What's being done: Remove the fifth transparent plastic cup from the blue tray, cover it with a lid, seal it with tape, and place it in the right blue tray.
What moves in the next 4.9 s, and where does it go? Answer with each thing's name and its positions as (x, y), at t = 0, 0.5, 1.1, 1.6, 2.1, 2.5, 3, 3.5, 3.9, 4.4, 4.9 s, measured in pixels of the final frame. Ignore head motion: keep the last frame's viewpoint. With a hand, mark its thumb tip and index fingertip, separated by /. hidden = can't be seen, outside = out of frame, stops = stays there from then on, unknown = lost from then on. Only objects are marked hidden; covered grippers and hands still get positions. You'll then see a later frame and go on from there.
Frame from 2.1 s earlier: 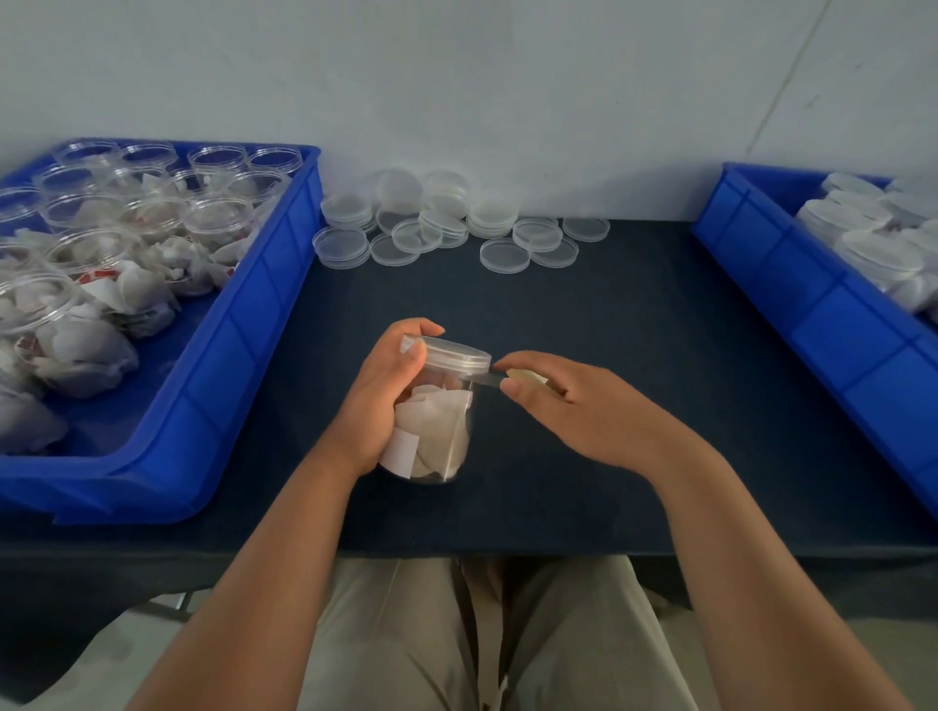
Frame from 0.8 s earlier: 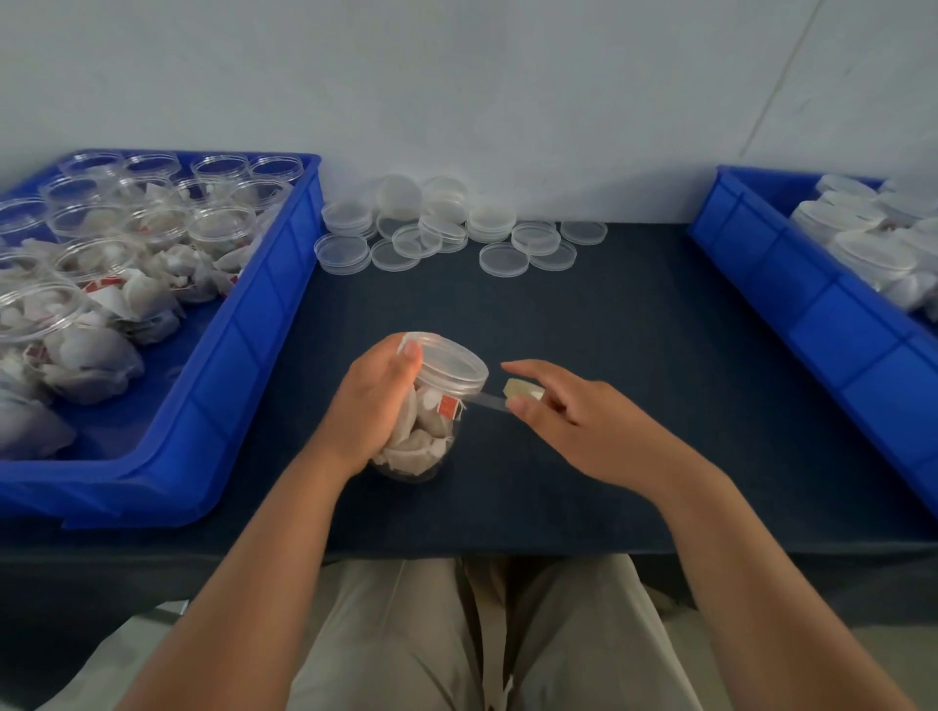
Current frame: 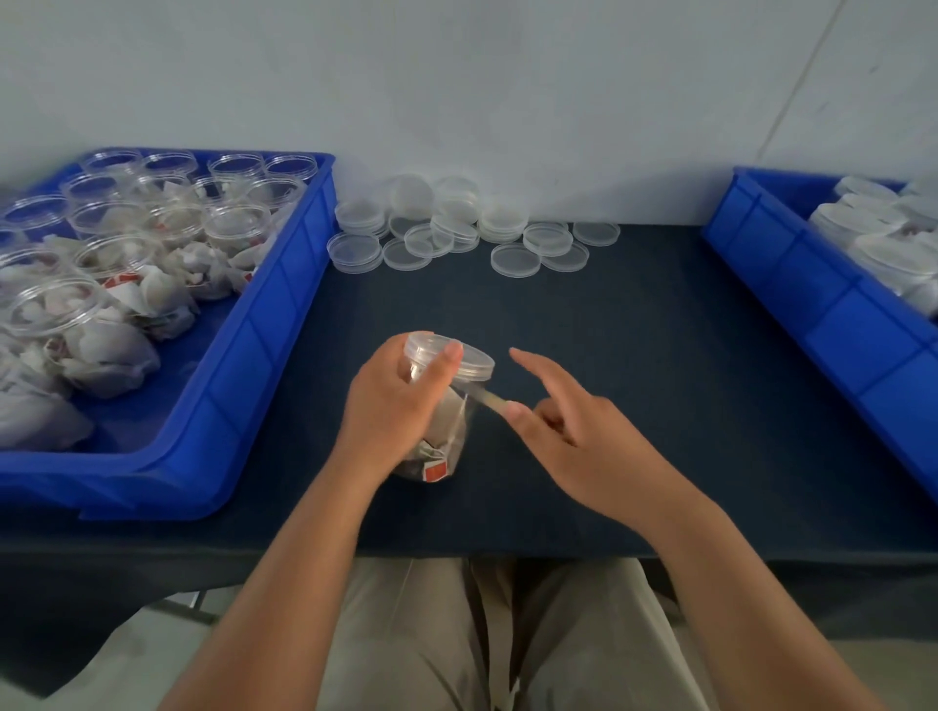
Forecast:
clear lidded cup of tea bags: (438, 408) (419, 423) (408, 409) (414, 427) (414, 409) (395, 411) (423, 421) (445, 442) (444, 436) (443, 448) (487, 436)
yellowish tape roll: (520, 413) (504, 392) (497, 409) (500, 397) (496, 416) (494, 390) (558, 397) (593, 393) (581, 402) stops
left hand: (453, 341)/(447, 351) (399, 333)/(446, 369) (438, 363)/(406, 326) (398, 341)/(433, 363) (445, 368)/(410, 322) (384, 343)/(401, 318) (467, 411)/(437, 352) (458, 411)/(441, 338) (449, 394)/(439, 355) (442, 386)/(457, 376) (440, 360)/(484, 353)
right hand: (508, 406)/(509, 350) (479, 391)/(462, 352) (477, 415)/(481, 363) (468, 393)/(456, 354) (473, 414)/(471, 363) (485, 404)/(471, 419) (499, 383)/(490, 398) (541, 406)/(523, 359) (495, 379)/(485, 354) (493, 381)/(471, 361) (457, 435)/(483, 353)

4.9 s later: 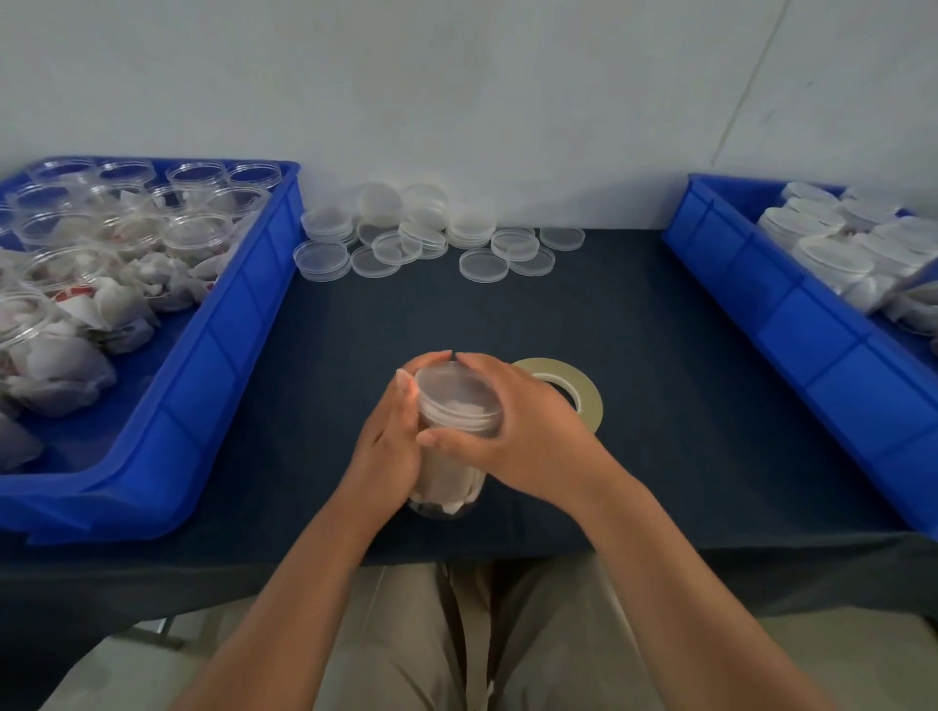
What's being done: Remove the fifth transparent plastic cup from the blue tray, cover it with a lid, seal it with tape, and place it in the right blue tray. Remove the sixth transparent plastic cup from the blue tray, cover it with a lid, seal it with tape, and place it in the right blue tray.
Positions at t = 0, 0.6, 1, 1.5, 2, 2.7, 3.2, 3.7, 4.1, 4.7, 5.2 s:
clear lidded cup of tea bags: (451, 440) (902, 227) (886, 291) (841, 273) (810, 248) stops
clear plastic cup of tea bags: (204, 257) (204, 257) (204, 257) (204, 257) (204, 257) (204, 257) (199, 261) (230, 153) (436, 411) stops
round translucent plastic lid: (396, 248) (396, 248) (396, 248) (396, 248) (396, 248) (396, 248) (396, 248) (396, 248) (396, 248) (396, 247) (365, 323)
clear lidded cup of tea bags: (831, 268) (831, 268) (831, 268) (791, 238) (770, 220) stops
clear lidded cup of tea bags: (790, 233) (790, 233) (790, 233) (762, 209) (739, 194) stops
left hand: (402, 367)/(448, 358) (408, 388)/(440, 403) (421, 398)/(444, 403) (439, 402)/(462, 412) (439, 399)/(455, 410) (293, 332)/(315, 341) (208, 276)/(217, 238) (246, 162)/(205, 150) (442, 447)/(423, 419) (393, 278)/(404, 231) (375, 321)/(373, 315)
right hand: (418, 439)/(446, 358) (862, 207)/outside (836, 284)/(927, 277) (834, 262)/(847, 298) (847, 210)/(814, 237) (436, 450)/(428, 475) (432, 449)/(412, 462) (417, 447)/(415, 459) (398, 467)/(450, 377) (393, 477)/(441, 385) (393, 469)/(445, 378)

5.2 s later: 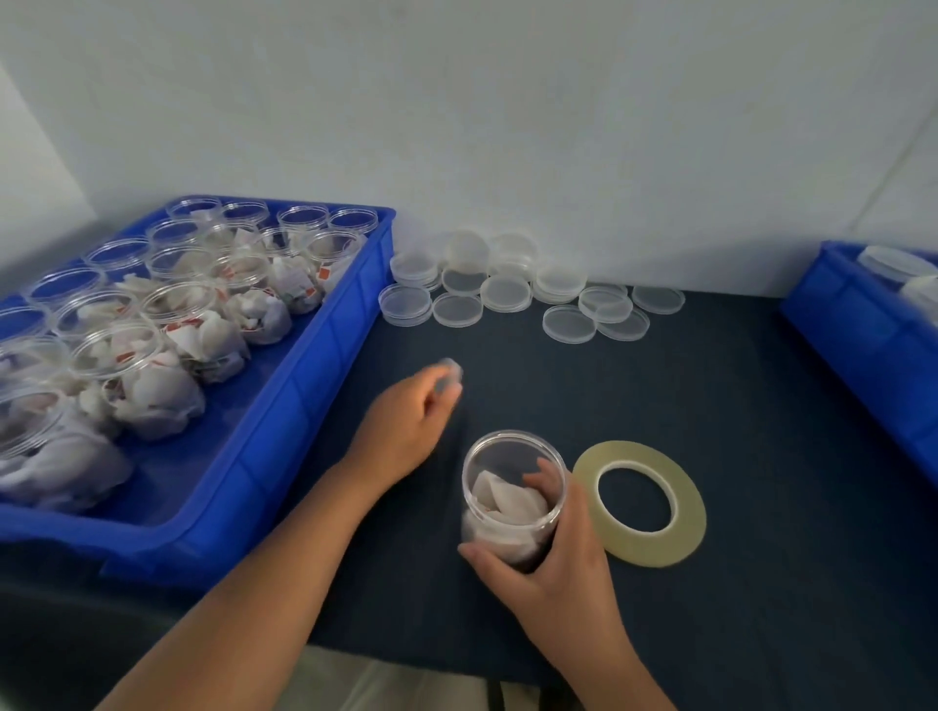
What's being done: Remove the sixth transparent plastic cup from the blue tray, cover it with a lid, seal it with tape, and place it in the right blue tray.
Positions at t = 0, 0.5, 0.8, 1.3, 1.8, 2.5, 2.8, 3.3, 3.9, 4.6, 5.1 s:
yellowish tape roll: (638, 501) (638, 501) (638, 501) (638, 501) (638, 501) (638, 501) (638, 501) (638, 501) (638, 501) (663, 561) (677, 573)
clear plastic cup of tea bags: (511, 498) (512, 510) (514, 513) (527, 512) (525, 508) (554, 527) (519, 530) (526, 547) (520, 553) (534, 547) (534, 547)
round translucent plastic lid: (443, 378) (419, 456) (414, 407) (527, 476) (525, 461) (564, 475) (515, 499) (530, 495) (519, 514) (530, 496) (530, 496)
left hand: (455, 382)/(451, 372) (464, 474)/(403, 424) (431, 405)/(433, 364) (577, 528)/(582, 422) (628, 583)/(575, 453) (499, 476)/(479, 383) (615, 558)/(538, 430) (571, 512)/(570, 492) (577, 556)/(507, 428) (615, 569)/(588, 492) (605, 599)/(604, 596)
right hand: (459, 568)/(527, 466) (461, 562)/(537, 468) (461, 559)/(537, 468) (464, 541)/(530, 458) (480, 540)/(505, 493) (502, 557)/(544, 471) (473, 535)/(508, 479) (478, 557)/(507, 490) (504, 615)/(551, 468) (636, 617)/(659, 613) (635, 620)/(667, 529)

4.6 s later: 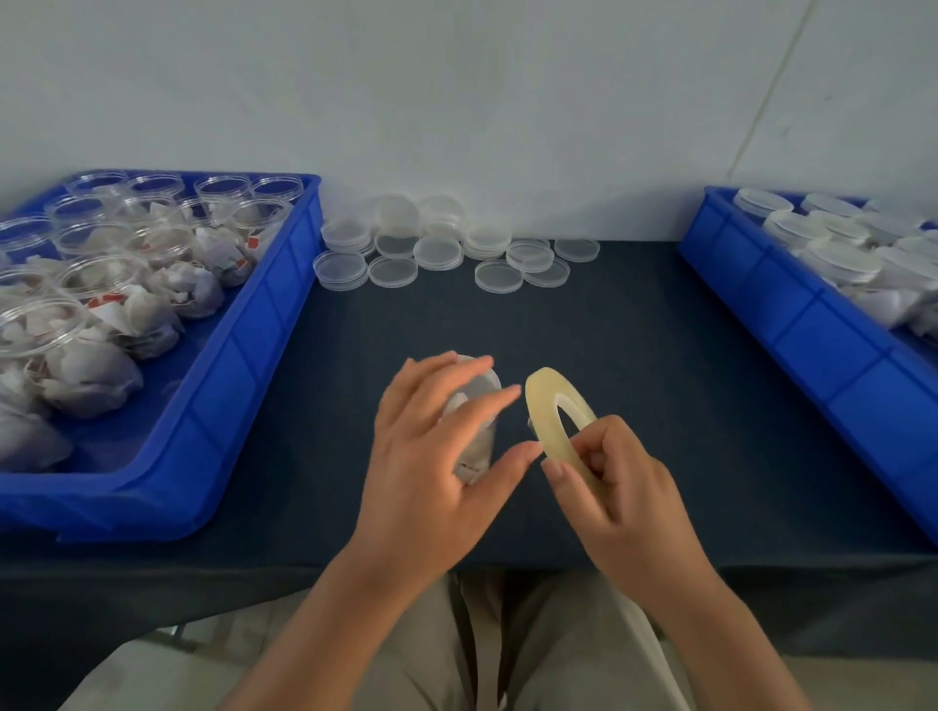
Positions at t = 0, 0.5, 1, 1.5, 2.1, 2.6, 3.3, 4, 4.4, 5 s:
yellowish tape roll: (569, 432) (579, 439) (546, 444) (531, 442) (539, 436) (551, 420) (522, 431) (526, 412) (517, 417) (525, 412)
clear plastic cup of tea bags: (463, 422) (463, 422) (453, 423) (448, 445) (448, 444) (434, 446) (449, 456) (436, 447) stops
left hand: (529, 437)/(507, 388) (522, 459)/(523, 460) (490, 448)/(415, 360) (484, 412)/(441, 344) (484, 404)/(446, 354) (445, 392)/(448, 369) (433, 391)/(440, 358) (435, 376)/(457, 367) (427, 375)/(430, 350) (446, 374)/(458, 364)
right hand: (547, 470)/(568, 472) (543, 467)/(572, 409) (530, 438)/(510, 439) (509, 418)/(495, 419) (500, 421)/(491, 412) (525, 407)/(510, 396) (497, 421)/(492, 393) (508, 413)/(494, 375) (498, 409)/(491, 379) (507, 420)/(494, 385)

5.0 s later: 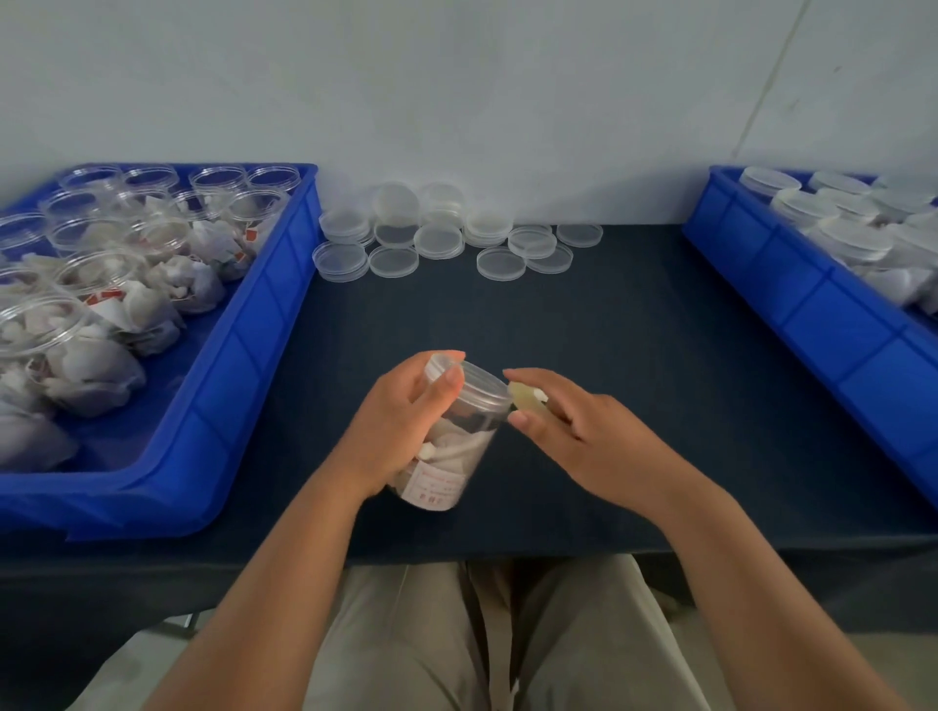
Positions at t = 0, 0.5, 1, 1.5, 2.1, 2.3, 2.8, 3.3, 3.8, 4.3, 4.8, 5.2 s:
yellowish tape roll: (533, 400) (526, 407) (519, 424) (528, 404) (534, 395) (525, 407) (520, 403) (531, 409) (518, 403) (520, 410) (520, 398) (543, 407)
clear plastic cup of tea bags: (450, 434) (448, 432) (436, 423) (447, 443) (431, 434) (420, 435) (440, 430) (448, 421) (434, 430) (440, 425) (442, 423) (456, 429)
round translucent plastic lid: (469, 383) (465, 377) (449, 376) (462, 385) (437, 380) (431, 382) (457, 378) (464, 374) (451, 378) (449, 378) (453, 369) (464, 376)
left hand: (453, 364)/(464, 354) (441, 358)/(443, 331) (431, 350)/(443, 343) (433, 352)/(464, 375) (428, 356)/(432, 349) (406, 359)/(428, 351) (420, 340)/(444, 351) (491, 369)/(446, 336) (424, 358)/(450, 373) (484, 390)/(441, 353) (443, 347)/(449, 350) (505, 403)/(455, 361)
right hand: (517, 409)/(501, 374) (485, 398)/(484, 368) (504, 436)/(493, 383) (503, 399)/(488, 370) (483, 429)/(469, 367) (511, 407)/(490, 372) (504, 395)/(487, 367) (506, 403)/(507, 357) (490, 404)/(478, 371) (484, 408)/(485, 361) (507, 408)/(485, 421) (519, 394)/(506, 414)

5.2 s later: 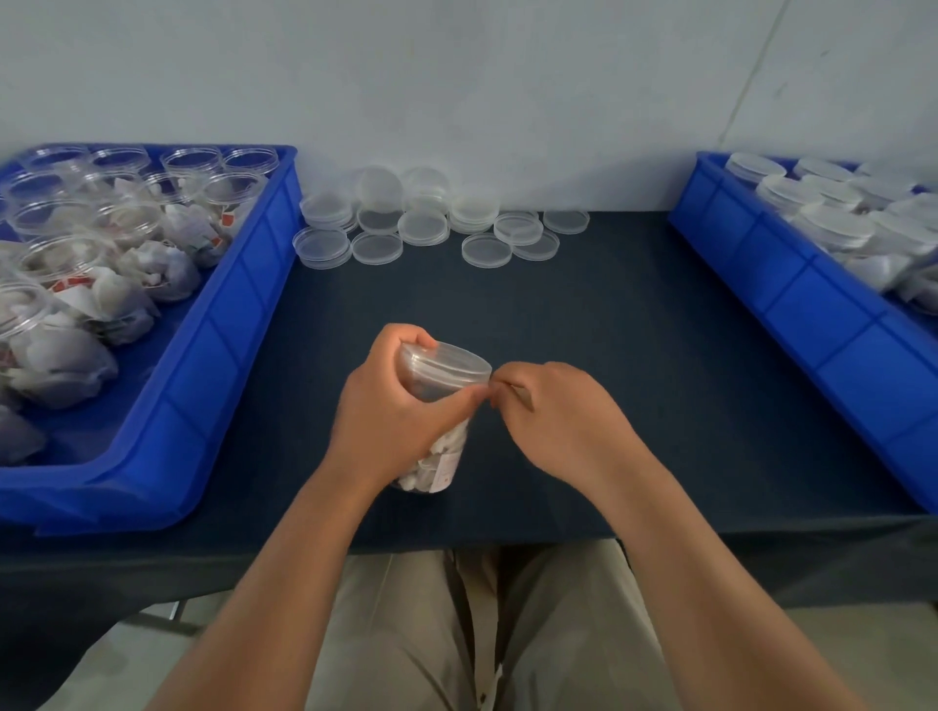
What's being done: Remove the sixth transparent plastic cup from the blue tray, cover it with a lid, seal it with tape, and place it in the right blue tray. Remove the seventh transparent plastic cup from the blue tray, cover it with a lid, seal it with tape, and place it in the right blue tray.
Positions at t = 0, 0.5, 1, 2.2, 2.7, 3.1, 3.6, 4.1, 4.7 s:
yellowish tape roll: (525, 394) (575, 399) (554, 388) stops
clear plastic cup of tea bags: (437, 418) (461, 441) (420, 420) (437, 436) (466, 446) (863, 200) (881, 275) (860, 266) hidden
round translucent plastic lid: (444, 364) (471, 394) (417, 365) (439, 376) (473, 403) (937, 160) (894, 261) (870, 254) hidden
left hand: (486, 391)/(436, 348) (512, 432)/(460, 374) (439, 390)/(405, 350) (395, 355)/(435, 341) (415, 372)/(453, 344) (391, 377)/(425, 377) (413, 414)/(434, 412) (427, 422)/(446, 422) (407, 406)/(432, 435)
right hand: (500, 382)/(488, 402) (515, 385)/(506, 386) (501, 405)/(507, 379) (462, 399)/(468, 343) (429, 461)/(462, 349) (835, 198)/(925, 119) (857, 249)/outside (862, 224)/outside (480, 402)/(504, 439)

